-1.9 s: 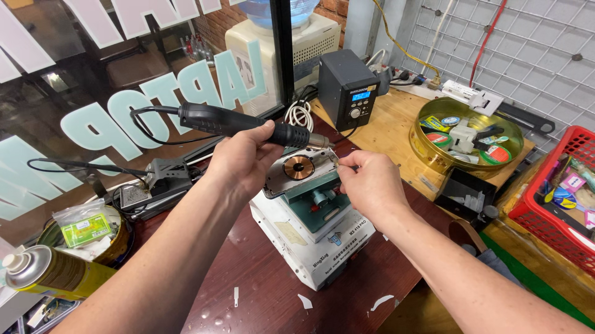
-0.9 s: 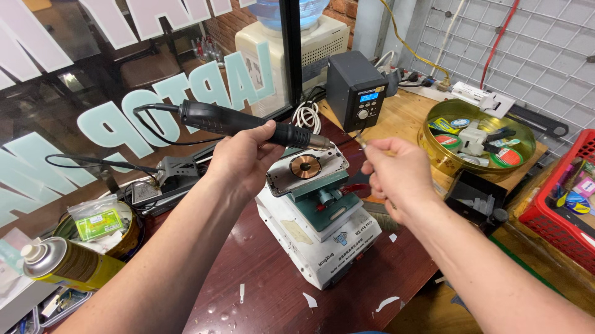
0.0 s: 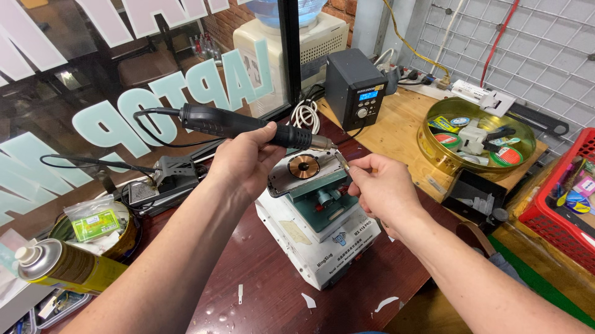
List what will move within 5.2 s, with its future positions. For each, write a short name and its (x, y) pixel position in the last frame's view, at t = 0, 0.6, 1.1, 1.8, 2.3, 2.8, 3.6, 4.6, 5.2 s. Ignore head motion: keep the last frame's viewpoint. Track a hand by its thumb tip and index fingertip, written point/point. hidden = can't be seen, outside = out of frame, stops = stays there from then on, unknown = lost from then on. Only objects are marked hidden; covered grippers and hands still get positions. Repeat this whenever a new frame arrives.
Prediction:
black hot air gun: (247, 127) (245, 128) (238, 125) (251, 128) (245, 125) (246, 126) (250, 126) (244, 116) (244, 119)
thin metal scraper knife: (345, 164) (348, 164) (357, 165) (349, 165) (352, 161) (347, 161) (346, 164) (346, 162) (342, 158)
left hand: (271, 124)/(273, 131) (270, 125)/(271, 131) (262, 121)/(267, 128) (273, 125)/(278, 129) (268, 120)/(272, 125) (269, 122)/(274, 129) (274, 122)/(274, 127) (268, 112)/(265, 117) (270, 117)/(268, 122)
right hand: (352, 168)/(349, 170) (357, 172)/(351, 170) (361, 174)/(360, 162) (353, 174)/(350, 166) (360, 169)/(357, 162) (350, 169)/(349, 166) (350, 170)/(347, 167) (349, 167)/(346, 166) (345, 165)/(343, 162)

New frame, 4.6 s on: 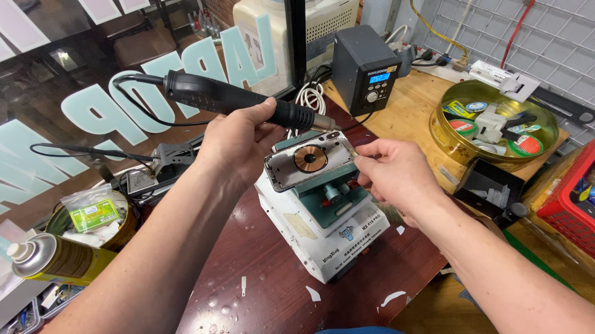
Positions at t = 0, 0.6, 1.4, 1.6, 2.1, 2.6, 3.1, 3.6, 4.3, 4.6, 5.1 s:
black hot air gun: (242, 103) (242, 106) (251, 104) (236, 98) (237, 119) (248, 112) (243, 114) (236, 117) (239, 115) (242, 115) (234, 108)
thin metal scraper knife: (353, 154) (348, 150) (362, 161) (387, 128) (360, 156) (353, 151) (349, 150) (373, 149) (350, 149) (348, 149) (354, 151)
left hand: (269, 100)/(265, 105) (270, 104)/(268, 110) (279, 105)/(269, 107) (263, 98)/(261, 106) (261, 112)/(261, 118) (273, 109)/(271, 113) (273, 110)/(265, 115) (264, 112)/(263, 116) (265, 113)/(263, 118) (270, 114)/(262, 118) (261, 105)/(260, 110)
right hand: (356, 160)/(353, 158) (352, 157)/(349, 154) (350, 147)/(345, 149) (387, 136)/(386, 131) (362, 162)/(359, 155) (356, 159)/(356, 153) (355, 159)/(354, 158) (364, 138)/(360, 135) (354, 157)/(354, 155) (353, 155)/(353, 152) (356, 159)/(355, 154)

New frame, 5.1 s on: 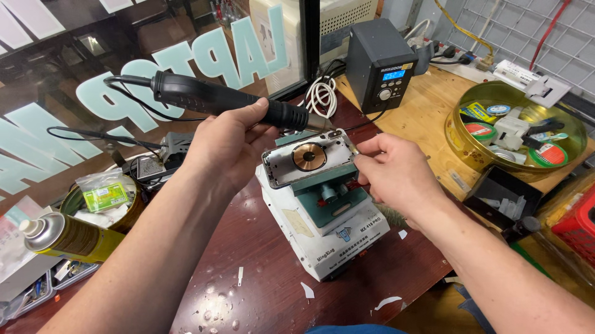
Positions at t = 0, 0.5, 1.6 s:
black hot air gun: (232, 103) (237, 96) (223, 128)
thin metal scraper knife: (355, 153) (370, 138) (344, 164)
left hand: (260, 100)/(260, 106) (263, 95)/(269, 101) (249, 129)/(249, 128)
right hand: (357, 162)/(357, 155) (369, 144)/(370, 141) (353, 176)/(351, 173)

